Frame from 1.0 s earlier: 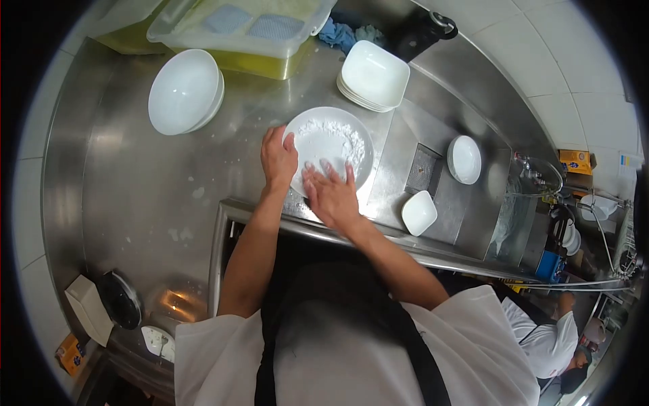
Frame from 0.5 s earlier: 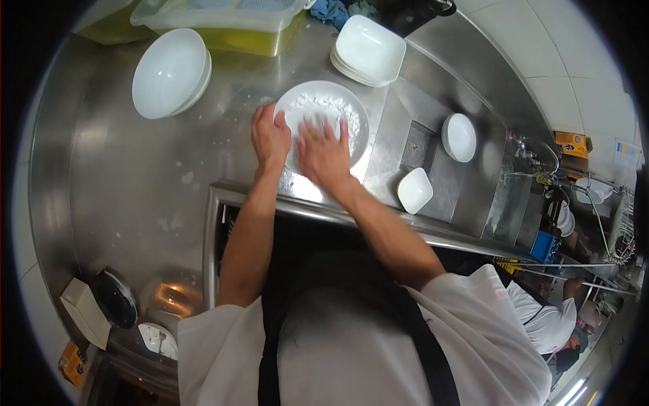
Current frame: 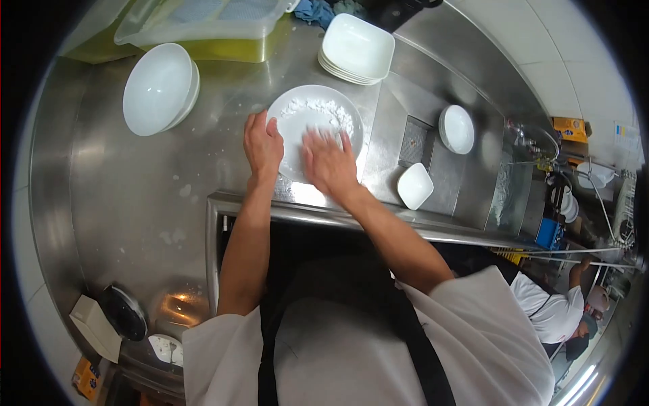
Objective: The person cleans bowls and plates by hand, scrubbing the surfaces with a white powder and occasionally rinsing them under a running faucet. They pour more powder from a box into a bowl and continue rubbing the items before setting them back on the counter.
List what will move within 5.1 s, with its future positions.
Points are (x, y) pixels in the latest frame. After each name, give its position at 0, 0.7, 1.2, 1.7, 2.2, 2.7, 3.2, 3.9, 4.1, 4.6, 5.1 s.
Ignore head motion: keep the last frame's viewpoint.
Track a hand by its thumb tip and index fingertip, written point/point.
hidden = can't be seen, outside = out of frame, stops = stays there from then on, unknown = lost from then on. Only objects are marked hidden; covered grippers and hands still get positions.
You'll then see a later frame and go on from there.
wide shallow white dish: (314, 133) (319, 133) (318, 133) (317, 135) (318, 134) (317, 135) (320, 139) (319, 141) (320, 142) (320, 147) (320, 149)
left hand: (274, 117)/(269, 108) (274, 119)/(270, 108) (274, 118)/(270, 108) (273, 119)/(269, 108) (274, 119)/(270, 109) (274, 116)/(269, 106) (277, 115)/(274, 103) (278, 117)/(274, 106) (279, 116)/(275, 104) (273, 118)/(268, 108) (251, 130)/(259, 134)
right hand: (306, 147)/(307, 131) (309, 139)/(317, 122) (313, 142)/(321, 129) (300, 149)/(302, 133) (307, 140)/(312, 125) (315, 158)/(315, 144) (303, 153)/(302, 137) (307, 164)/(307, 150) (302, 145)/(305, 130) (314, 164)/(310, 151) (305, 146)/(297, 137)

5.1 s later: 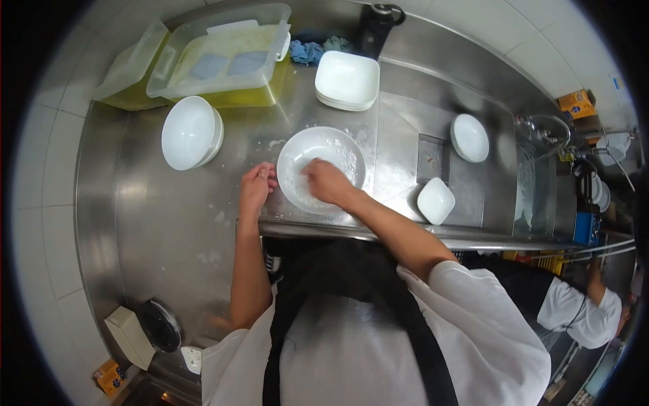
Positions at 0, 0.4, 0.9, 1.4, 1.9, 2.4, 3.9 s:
round white bowl: (189, 133) (189, 133) (189, 133) (189, 133) (189, 133) (189, 133) (230, 132)
left hand: (267, 161)/(275, 164) (274, 163)/(281, 168) (285, 171)/(288, 174) (282, 170)/(286, 173) (286, 171)/(292, 178) (162, 182)/(172, 192) (205, 164)/(187, 129)
right hand: (312, 170)/(305, 163) (302, 190)/(304, 189) (332, 174)/(335, 170) (328, 169)/(332, 167) (325, 159)/(330, 155) (311, 209)/(306, 191) (301, 87)/(308, 108)

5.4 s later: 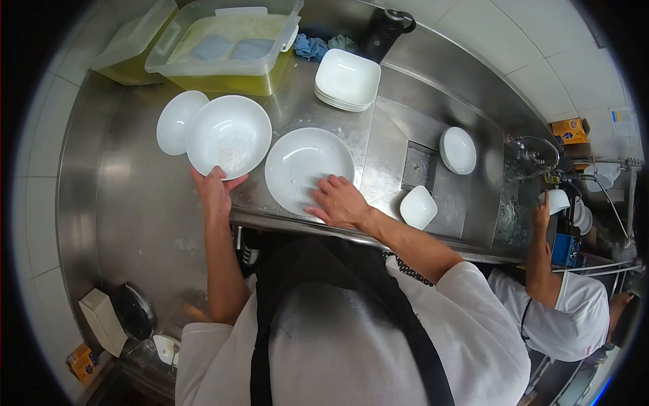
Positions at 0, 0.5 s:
right hand: (313, 203)/(321, 191) (309, 169)/(320, 177)

